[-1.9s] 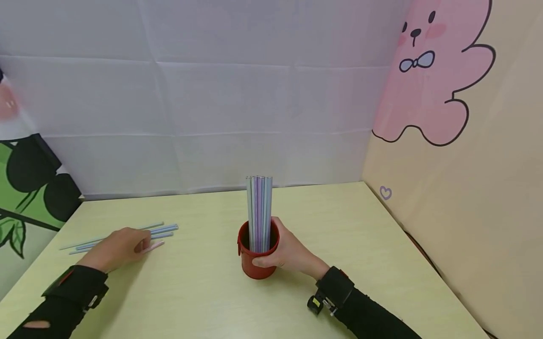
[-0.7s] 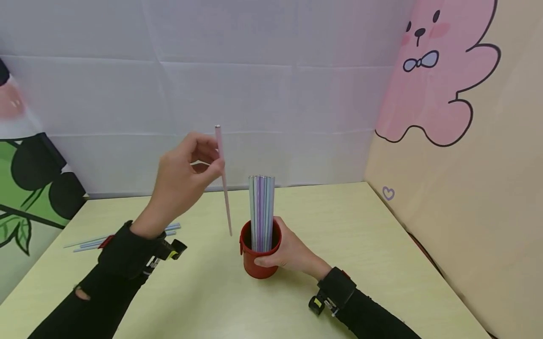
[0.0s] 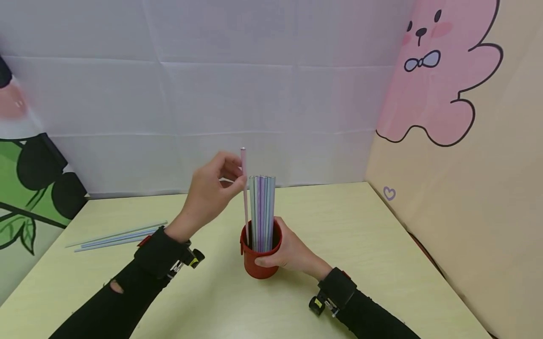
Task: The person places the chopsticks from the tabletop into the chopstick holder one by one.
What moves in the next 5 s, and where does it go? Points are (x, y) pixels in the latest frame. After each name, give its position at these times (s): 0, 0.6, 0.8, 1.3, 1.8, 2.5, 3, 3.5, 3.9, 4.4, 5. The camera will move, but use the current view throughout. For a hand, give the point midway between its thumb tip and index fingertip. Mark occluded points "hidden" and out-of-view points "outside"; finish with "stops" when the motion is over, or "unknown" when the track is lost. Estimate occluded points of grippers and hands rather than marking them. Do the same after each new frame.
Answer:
pink chopstick: (246, 198) (252, 217) stops
blue chopstick: (126, 242) (126, 242) (126, 242) (126, 242) (126, 242) (126, 242) (130, 264) (147, 263) (169, 239) (208, 218) (244, 198)
left hand: (237, 173) (221, 178) (208, 178) (180, 198) (163, 230) (153, 249) (150, 254) (157, 252) (177, 227) (208, 195) (234, 170)

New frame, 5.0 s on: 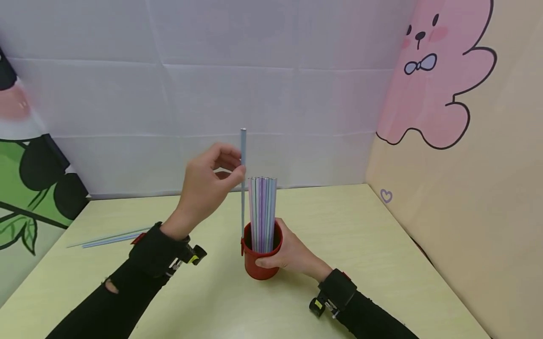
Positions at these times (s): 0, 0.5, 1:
blue chopstick: (243, 184) (269, 208) (268, 220)
left hand: (234, 164) (255, 188) (255, 197)

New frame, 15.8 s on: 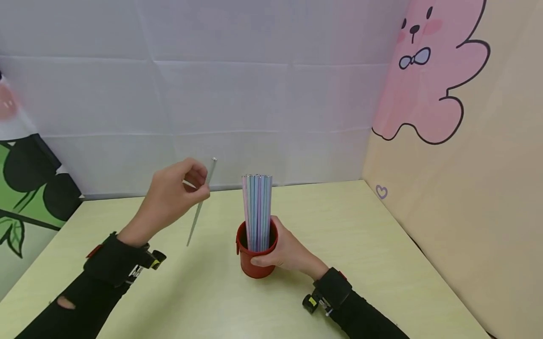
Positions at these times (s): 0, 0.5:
pale green chopstick: (201, 202) (227, 182)
left hand: (198, 184) (214, 160)

